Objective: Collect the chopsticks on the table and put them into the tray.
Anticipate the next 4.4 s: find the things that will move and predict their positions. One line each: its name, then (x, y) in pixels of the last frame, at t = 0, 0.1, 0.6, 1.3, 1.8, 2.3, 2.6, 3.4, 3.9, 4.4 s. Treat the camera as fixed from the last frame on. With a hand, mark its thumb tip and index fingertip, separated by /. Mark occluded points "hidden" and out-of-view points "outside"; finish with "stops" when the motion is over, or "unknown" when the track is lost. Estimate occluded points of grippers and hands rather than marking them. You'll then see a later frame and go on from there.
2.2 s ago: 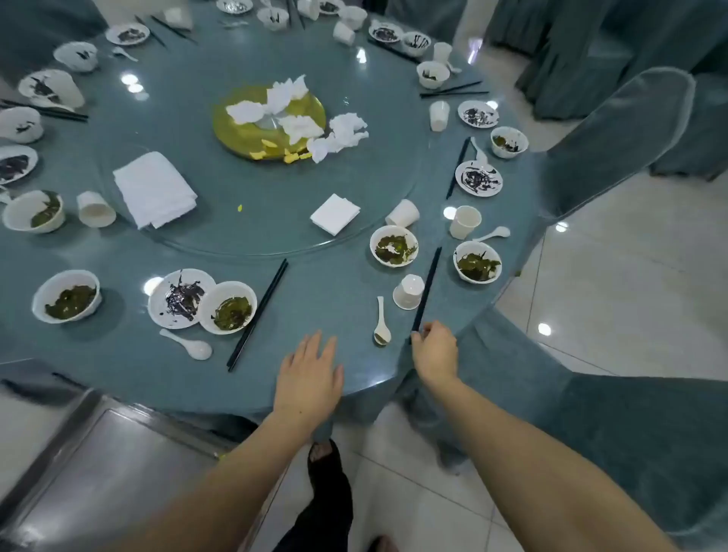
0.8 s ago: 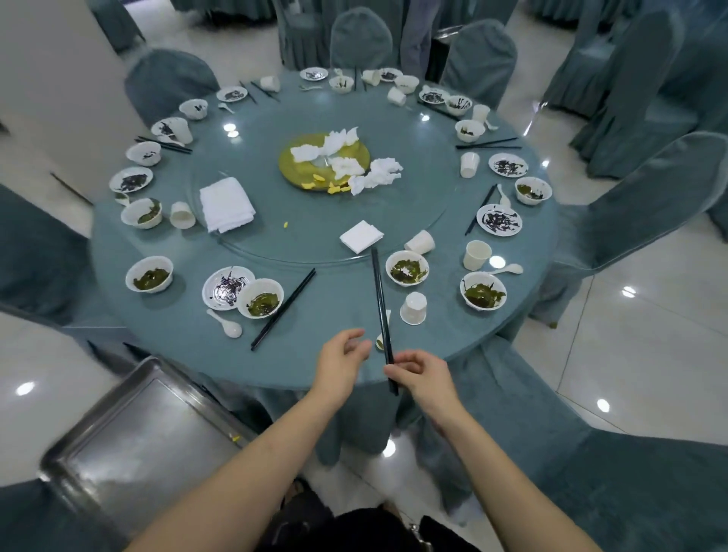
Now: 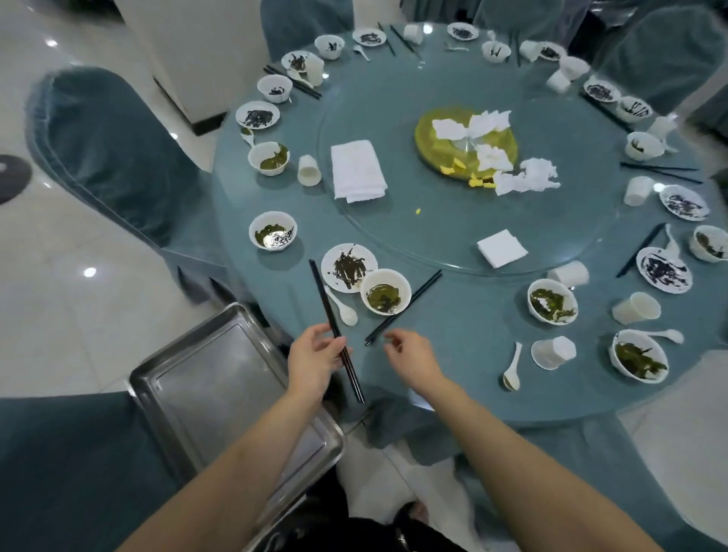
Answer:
black chopsticks: (337, 331) (324, 334) (317, 330) (322, 338) (317, 347) (333, 365) (338, 401) outside outside outside
black chopsticks: (404, 307) (404, 307) (401, 305) (418, 313) (422, 322) (413, 332) (356, 385) hidden hidden hidden
left hand: (343, 340)/(334, 329) (330, 342)/(321, 331) (322, 336)/(314, 326) (328, 345)/(321, 332) (322, 357)/(318, 343) (337, 376)/(337, 363) (347, 422)/(352, 401) outside outside outside
right hand: (387, 344)/(385, 337) (380, 343)/(374, 330) (374, 344)/(374, 327) (421, 357)/(425, 356) (421, 371)/(423, 364) (408, 390)/(426, 379) (376, 472)/(393, 442) outside outside outside

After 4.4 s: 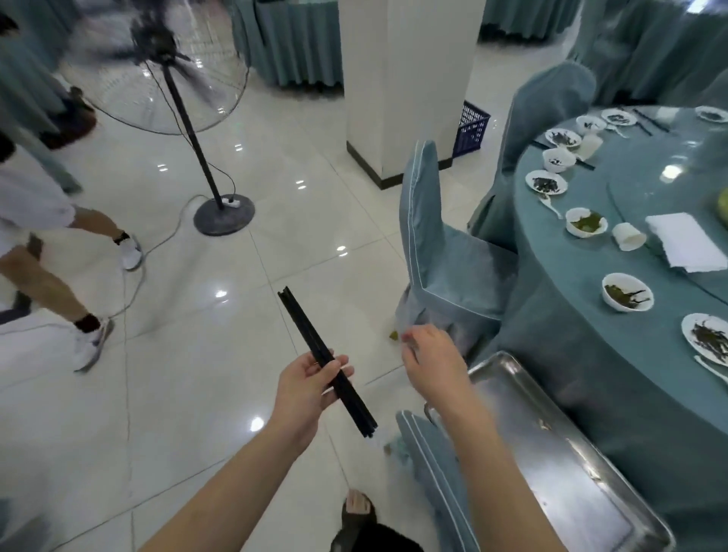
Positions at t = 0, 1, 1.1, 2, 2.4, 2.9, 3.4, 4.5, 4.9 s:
black chopsticks: (328, 362) (360, 121) (371, 110) (446, 61) (484, 52) (534, 55) (560, 63) (573, 62) (589, 41)
black chopsticks: (565, 156) (565, 156) (565, 156) (565, 156) (565, 156) (565, 156) (563, 159) (591, 98) (594, 59)
left hand: (336, 364)/(334, 357) (364, 119)/(365, 122) (375, 109)/(376, 111) (449, 61)/(450, 62) (486, 50)/(487, 56) (534, 54)/(535, 59) (557, 65)/(561, 67) (573, 61)/(579, 64) (590, 40)/(595, 41)
right hand: (408, 346)/(404, 336) (410, 138)/(412, 138) (418, 132)/(420, 131) (472, 85)/(473, 89) (496, 86)/(497, 90) (534, 125)/(533, 131) (535, 142)/(537, 147) (562, 84)/(564, 84) (567, 49)/(567, 48)

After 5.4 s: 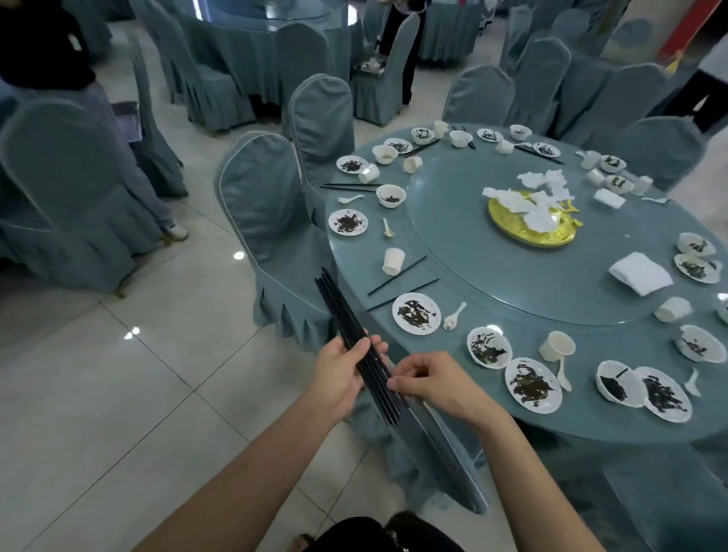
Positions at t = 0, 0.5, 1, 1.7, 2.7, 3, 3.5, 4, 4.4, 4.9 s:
black chopsticks: (361, 347) (285, 301) (288, 233) (313, 196) (307, 200) (288, 191) (232, 147) (185, 118) (203, 103) (267, 92)
black chopsticks: (400, 285) (400, 285) (400, 285) (407, 273) (381, 244) (308, 193) hidden hidden hidden hidden
left hand: (366, 344)/(369, 336) (291, 301)/(294, 293) (293, 236)/(295, 230) (316, 202)/(321, 196) (308, 200)/(318, 198) (292, 184)/(300, 187) (241, 149)/(246, 150) (187, 115)/(195, 118) (204, 99)/(212, 104) (271, 95)/(273, 94)
right hand: (389, 382)/(395, 382) (359, 312)/(356, 316) (373, 298)/(373, 301) (372, 282)/(379, 282) (348, 250)/(360, 251) (295, 209)/(309, 204) (229, 160)/(239, 152) (208, 124)/(210, 125) (249, 129)/(250, 130) (320, 165)/(321, 171)

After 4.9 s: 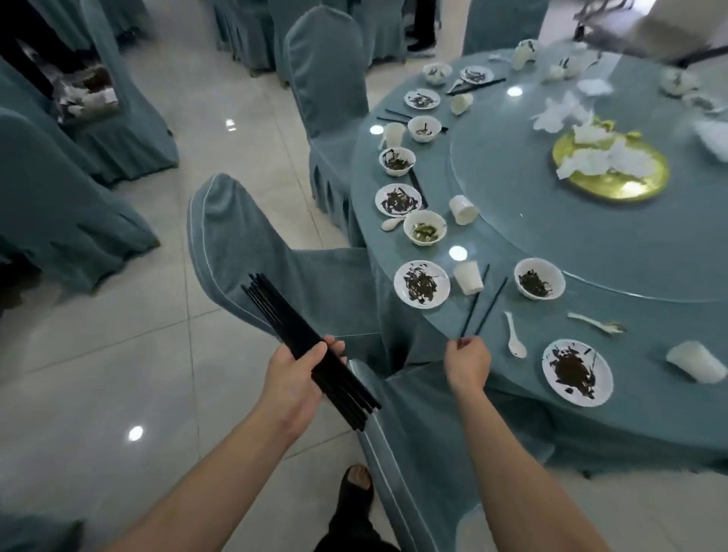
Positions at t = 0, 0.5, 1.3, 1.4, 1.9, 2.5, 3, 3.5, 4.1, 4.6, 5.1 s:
black chopsticks: (311, 352) (325, 315) (301, 277) (285, 269) (153, 224) (72, 165) (105, 93) (198, 56) (267, 49) (330, 54) (372, 71)
black chopsticks: (483, 305) (485, 309) (417, 259) (364, 257) hidden hidden hidden hidden hidden hidden hidden
left hand: (325, 349)/(328, 342) (336, 314)/(339, 308) (312, 276)/(314, 260) (297, 267)/(299, 251) (165, 214)/(172, 211) (84, 154)/(74, 151) (116, 88)/(110, 83) (205, 53)/(200, 46) (273, 50)/(272, 44) (335, 56)/(337, 51) (378, 75)/(380, 71)
right hand: (455, 342)/(459, 345) (460, 343)/(473, 347) (382, 306)/(396, 301) (330, 297)/(345, 289) (173, 258)/(177, 248) (106, 170)/(106, 168) (146, 92)/(143, 98) (228, 67)/(226, 72) (295, 91)/(297, 92) (369, 134)/(371, 136) (415, 178)/(424, 181)

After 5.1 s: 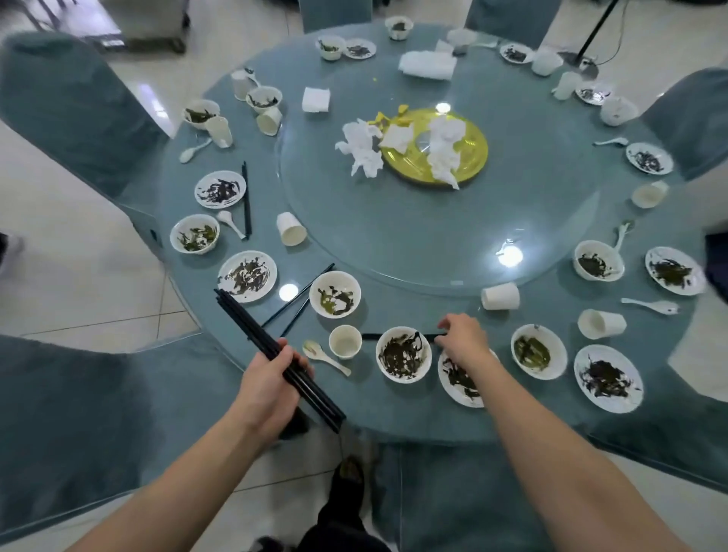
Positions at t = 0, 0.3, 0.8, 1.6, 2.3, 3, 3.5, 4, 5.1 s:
black chopsticks: (280, 360) (280, 345) (279, 336) (267, 351) (106, 390) (38, 354) (36, 347) outside outside
black chopsticks: (409, 337) (406, 330) (407, 307) (359, 291) hidden hidden hidden hidden hidden
black chopsticks: (298, 302) (298, 302) (298, 302) (298, 302) (298, 302) (299, 300) (296, 295) (273, 314) hidden
left hand: (293, 349)/(291, 343) (294, 337)/(294, 330) (292, 326)/(291, 319) (276, 336)/(275, 331) (116, 376)/(110, 369) (51, 341)/(48, 335) (49, 335)/(44, 328) outside outside
right hand: (438, 338)/(438, 328) (443, 326)/(440, 322) (448, 323)/(444, 322) (371, 323)/(374, 325) (131, 399)/(155, 388) (268, 340)/(276, 333) (266, 327)/(278, 322) (227, 340)/(240, 347) outside

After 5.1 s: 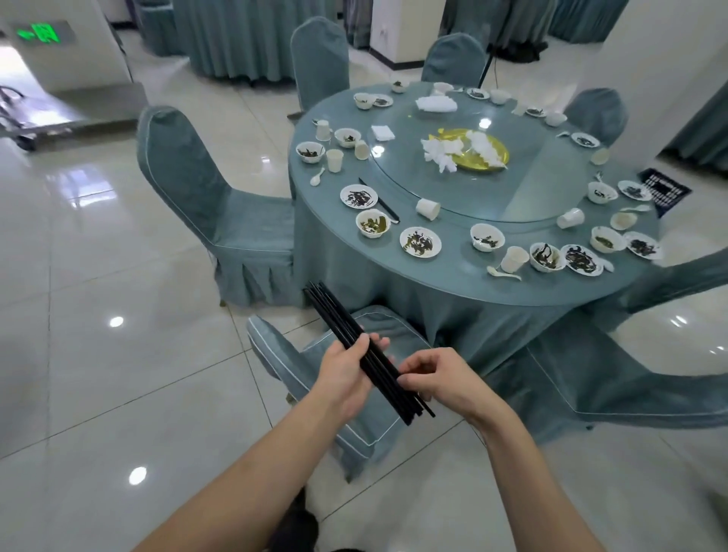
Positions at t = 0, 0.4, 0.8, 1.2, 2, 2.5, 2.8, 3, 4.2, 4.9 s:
black chopsticks: (365, 353) (296, 300) (181, 234) (160, 191) (239, 140) (278, 126) (292, 121) (301, 127) (299, 124) (128, 100)
black chopsticks: (379, 200) (379, 200) (379, 200) (379, 200) (379, 200) (379, 200) (374, 196) (377, 204) (348, 135) hidden
left hand: (367, 338)/(373, 336) (306, 290)/(297, 285) (190, 222)/(186, 220) (167, 181)/(162, 178) (248, 141)/(244, 135) (286, 126)/(284, 121) (301, 124)/(298, 117) (309, 129)/(308, 122) (306, 121)/(306, 119) (132, 94)/(134, 92)
right hand: (401, 383)/(399, 381) (347, 312)/(347, 307) (239, 239)/(232, 244) (216, 195)/(216, 200) (295, 164)/(295, 163) (354, 183)/(356, 184) (381, 199)/(382, 198) (388, 207)/(389, 205) (341, 140)/(342, 142) (147, 110)/(149, 111)

